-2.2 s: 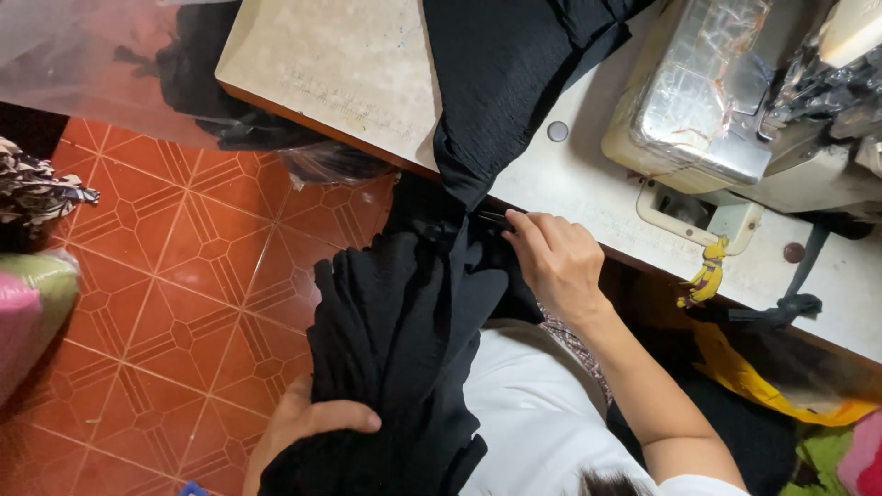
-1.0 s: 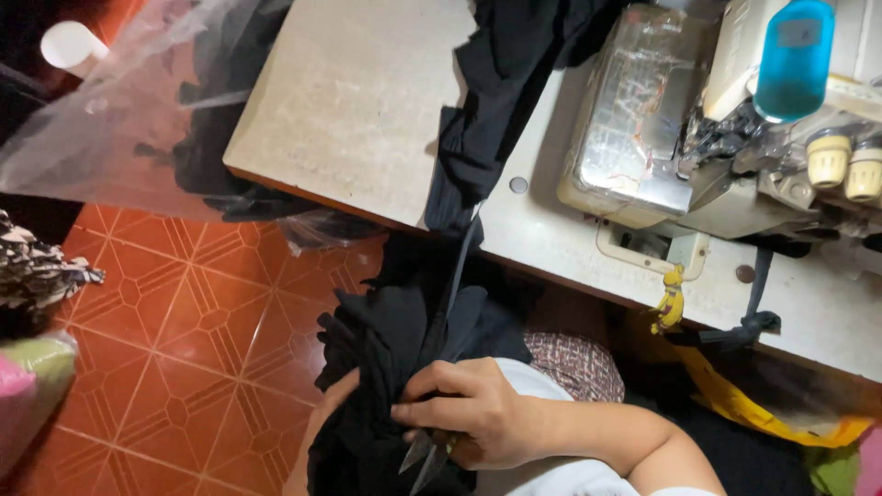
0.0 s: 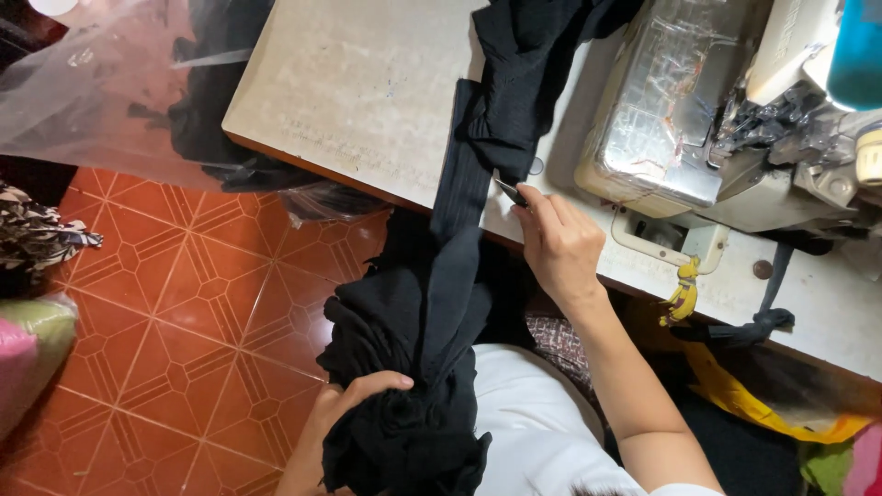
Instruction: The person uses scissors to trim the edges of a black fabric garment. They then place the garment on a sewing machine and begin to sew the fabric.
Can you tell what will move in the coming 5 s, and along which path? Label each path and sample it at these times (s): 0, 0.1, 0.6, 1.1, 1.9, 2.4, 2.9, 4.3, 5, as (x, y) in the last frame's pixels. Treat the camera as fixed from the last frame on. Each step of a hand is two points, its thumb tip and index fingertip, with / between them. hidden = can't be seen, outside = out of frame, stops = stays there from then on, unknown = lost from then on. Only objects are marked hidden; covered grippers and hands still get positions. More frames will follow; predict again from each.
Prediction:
green-handled thread snips: (515, 196) (526, 202) (515, 286) (453, 466) (522, 231) (528, 234) (460, 432) (547, 199) (518, 177)
bundle of black fabric pieces: (407, 379) (405, 381) (391, 376) (390, 380) (407, 394) (409, 376) (392, 375) (408, 366) (403, 347)
left hand: outside/(400, 489) (394, 425)/(402, 390) (397, 431)/(419, 387) (403, 403)/(380, 327) (405, 415)/(419, 372) (404, 405)/(412, 377) (419, 457)/(423, 333) (400, 421)/(420, 374) (411, 395)/(422, 363)
right hand: (517, 205)/(520, 188) (511, 203)/(533, 178) (484, 272)/(517, 267) outside/(392, 425) (532, 242)/(535, 226) (537, 243)/(523, 217) (439, 432)/(436, 403) (545, 208)/(561, 192) (507, 176)/(536, 183)

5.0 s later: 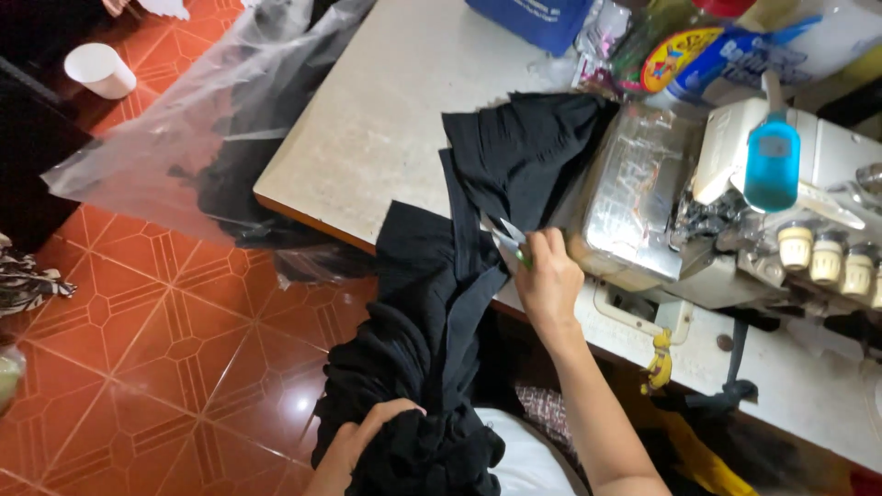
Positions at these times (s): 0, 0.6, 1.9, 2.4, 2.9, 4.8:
green-handled thread snips: (514, 244) (463, 452) (530, 251) (523, 257) (531, 261) hidden
bundle of black fabric pieces: (407, 393) (399, 403) (414, 410) hidden hidden outside
left hand: (412, 441)/(423, 410) (421, 452)/(425, 390) (415, 474)/(418, 405) unknown
right hand: (505, 242)/(529, 250) (439, 441)/(429, 428) (527, 263)/(536, 246) (526, 267)/(533, 250) (529, 270)/(538, 254) unknown

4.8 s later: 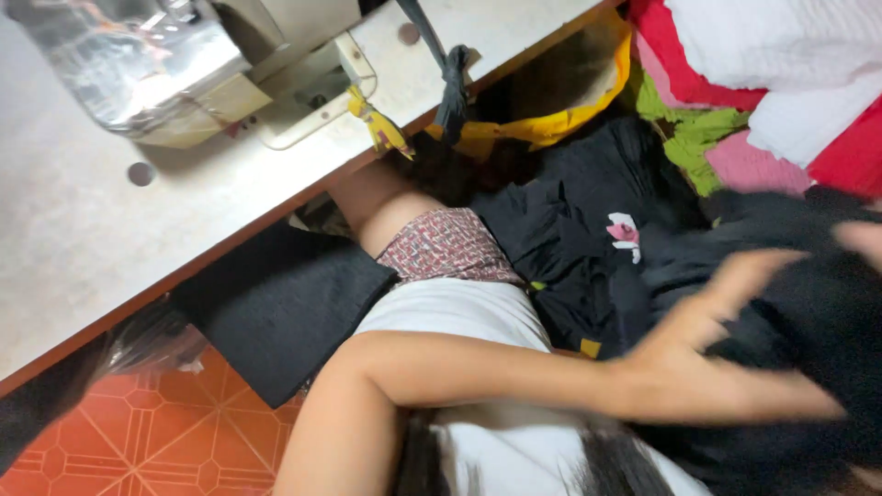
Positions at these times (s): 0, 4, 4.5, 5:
left hand: (815, 386)/(822, 263) outside outside outside

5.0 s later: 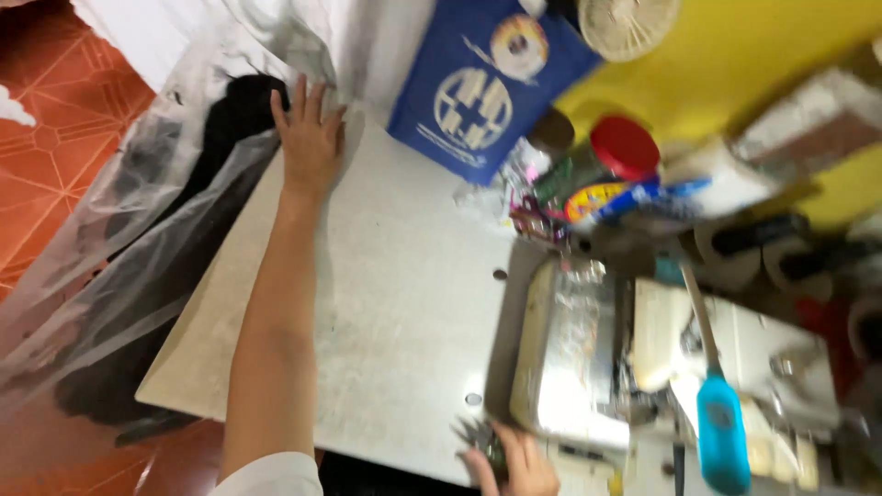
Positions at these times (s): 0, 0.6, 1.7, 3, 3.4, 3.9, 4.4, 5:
green-handled thread snips: (485, 444) outside hidden outside stops
black shirred fabric panel: hidden outside outside outside (525, 433) (532, 430) (553, 440) (553, 440)
left hand: (338, 122)/(343, 109) (381, 464)/(380, 437) (436, 484)/(430, 463) (390, 483)/(419, 480) (620, 439)/(642, 422) (626, 445)/(624, 442) outside outside
right hand: (464, 448)/(490, 422) outside outside outside outside/(545, 495) outside outside outside

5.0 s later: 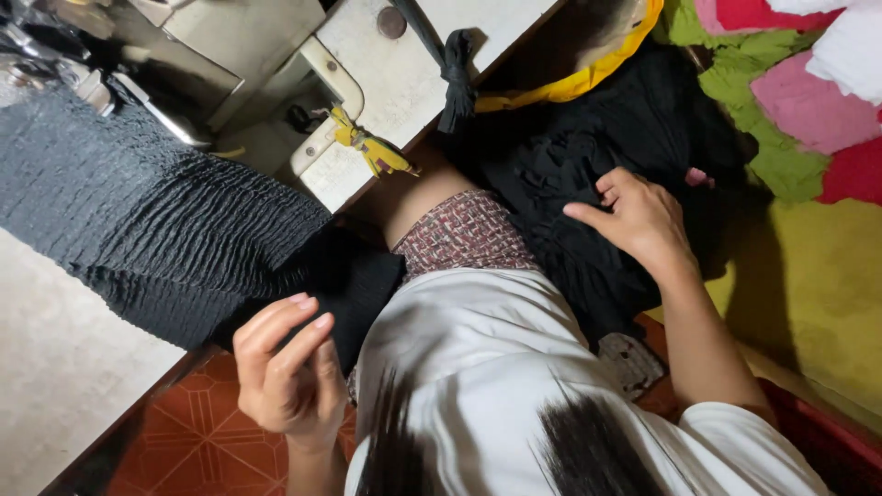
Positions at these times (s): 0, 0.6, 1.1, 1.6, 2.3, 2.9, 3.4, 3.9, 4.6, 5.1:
black shirred fabric panel: (165, 227) (165, 227) (165, 227) (165, 227) (165, 227) (165, 227) (165, 227) (165, 227) (208, 228) (179, 222)
black garment piece with straps: hidden (702, 259) (441, 454) outside outside outside outside outside outside outside
left hand: (321, 337)/(327, 322) (583, 339)/(598, 289) (404, 408)/(424, 347) outside outside outside (75, 415)/(50, 398) (135, 348)/(157, 334) (19, 179)/(27, 220) outside/(15, 223)
right hand: (573, 210)/(603, 194) (808, 249)/(789, 246) (404, 428)/(436, 396) (329, 433)/(317, 399) (177, 387)/(246, 374) (180, 166)/(139, 139) (254, 248)/(241, 271) (270, 270)/(303, 300) (271, 213)/(280, 186) (279, 233)/(261, 216)

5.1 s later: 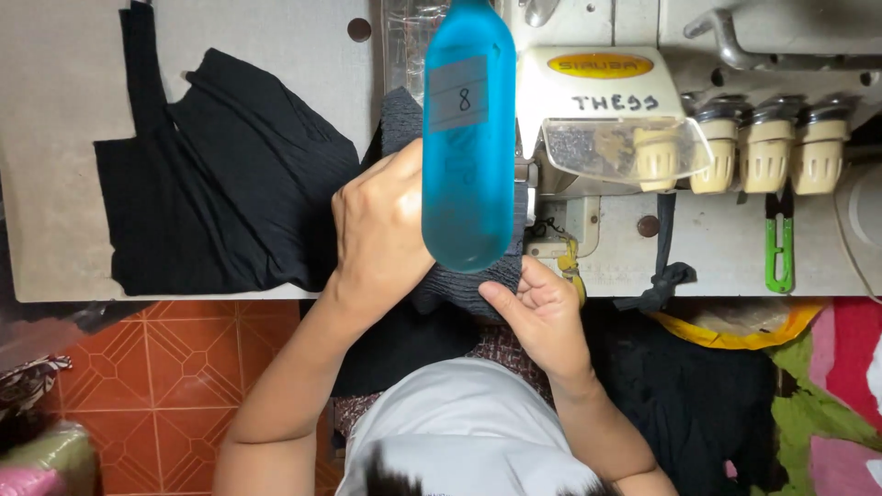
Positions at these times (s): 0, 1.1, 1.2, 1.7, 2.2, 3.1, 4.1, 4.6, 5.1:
black shirred fabric panel: (448, 227) (459, 231) (458, 233) (412, 220) (450, 204) (428, 161) (417, 160) stops
black garment piece with straps: (227, 186) (224, 201) (226, 201) (224, 201) (223, 197) (201, 169) (172, 250) (44, 177) (58, 146)
left hand: (466, 175)/(441, 192) (470, 192)/(456, 213) (470, 186)/(453, 208) (494, 227)/(519, 203) (500, 204)/(504, 183) outside (49, 211)/(59, 201) unknown
right hand: (494, 284)/(491, 263) (500, 264)/(498, 241) (500, 267)/(498, 242) (489, 282)/(490, 262) (485, 314)/(540, 260) (495, 263)/(503, 236) (237, 238)/(258, 174) (404, 400)/(407, 375) (558, 281)/(554, 270)

